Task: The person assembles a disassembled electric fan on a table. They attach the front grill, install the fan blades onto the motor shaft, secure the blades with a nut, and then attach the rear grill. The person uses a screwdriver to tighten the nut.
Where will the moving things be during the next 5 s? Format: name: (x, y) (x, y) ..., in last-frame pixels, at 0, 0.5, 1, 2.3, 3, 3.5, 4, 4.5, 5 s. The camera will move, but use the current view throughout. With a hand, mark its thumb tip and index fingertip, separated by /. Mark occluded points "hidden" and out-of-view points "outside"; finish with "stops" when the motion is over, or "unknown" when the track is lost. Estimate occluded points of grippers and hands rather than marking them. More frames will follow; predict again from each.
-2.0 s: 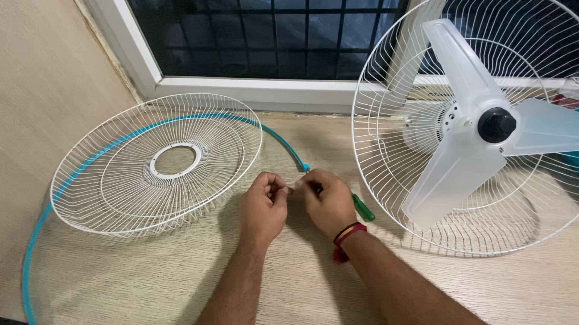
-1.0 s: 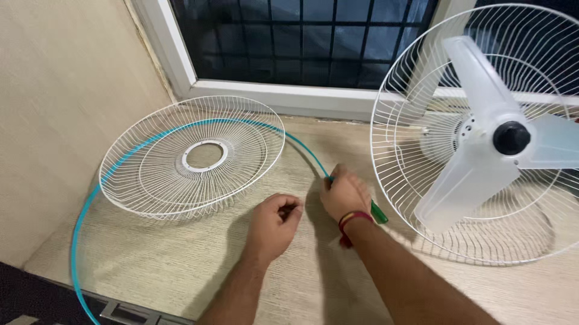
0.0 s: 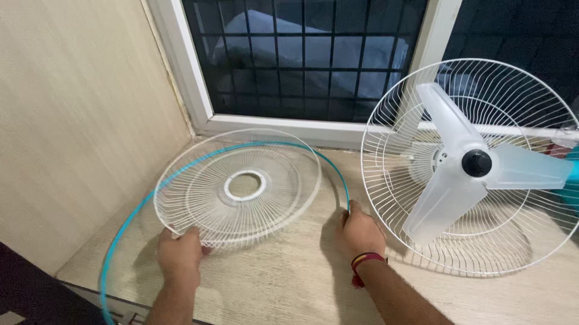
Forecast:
teal plastic rim band: (192, 164) (183, 152) (190, 149) (204, 142) (216, 137) (210, 139) (213, 153) (216, 144) (214, 150)
left hand: (195, 226)/(187, 217) (153, 221)/(141, 221) (148, 259)/(105, 241) (159, 210)/(169, 195) (190, 228)/(196, 208) (184, 221)/(174, 211) (169, 232)/(162, 222) (239, 263)/(221, 226) (257, 250)/(263, 238)
right hand: (346, 212)/(350, 206) (336, 208)/(341, 200) (341, 204)/(348, 196) (340, 209)/(332, 203) (334, 205)/(328, 200) (331, 193)/(325, 191) (349, 198)/(346, 182) (343, 203)/(334, 191) (344, 206)/(338, 190)

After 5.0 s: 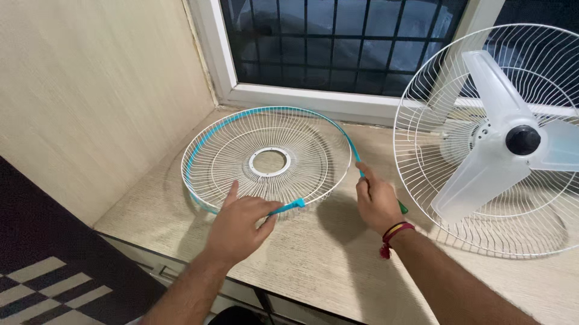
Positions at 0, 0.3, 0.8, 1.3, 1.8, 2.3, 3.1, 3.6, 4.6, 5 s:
teal plastic rim band: (233, 117) (245, 120) (256, 121) (282, 118) (284, 119) (278, 116) (232, 119) (234, 111) stops
left hand: (274, 218)/(280, 207) (291, 203)/(299, 186) (318, 200)/(316, 197) (322, 218)/(322, 212) (325, 215)/(325, 212) (320, 216)/(319, 213) (215, 228)/(197, 202) (183, 209)/(178, 212) (205, 192)/(198, 195) (201, 196)/(191, 200)
right hand: (363, 181)/(358, 164) (364, 173)/(355, 182) (343, 208)/(335, 203) (346, 205)/(340, 197) (346, 208)/(340, 201) (353, 197)/(350, 198) (368, 190)/(380, 174) (370, 184)/(366, 181) (367, 190)/(361, 181) (367, 190)/(364, 180)

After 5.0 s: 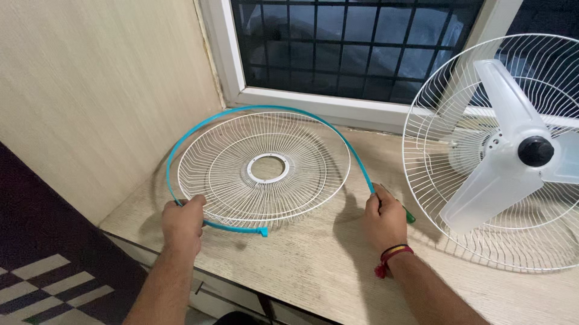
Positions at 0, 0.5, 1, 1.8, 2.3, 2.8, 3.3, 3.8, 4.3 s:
left hand: (202, 199)/(193, 202) (203, 199)/(195, 201) (206, 200)/(195, 204) (214, 199)/(200, 203) (231, 194)/(216, 204) (232, 193)/(220, 206) (234, 195)/(219, 206) (233, 194)/(222, 206) (231, 191)/(221, 205)
right hand: (373, 196)/(369, 187) (373, 197)/(368, 186) (373, 198)/(369, 187) (369, 200)/(366, 188) (366, 203)/(365, 190) (366, 204)/(363, 192) (367, 205)/(364, 193) (363, 205)/(361, 194) (352, 209)/(354, 191)

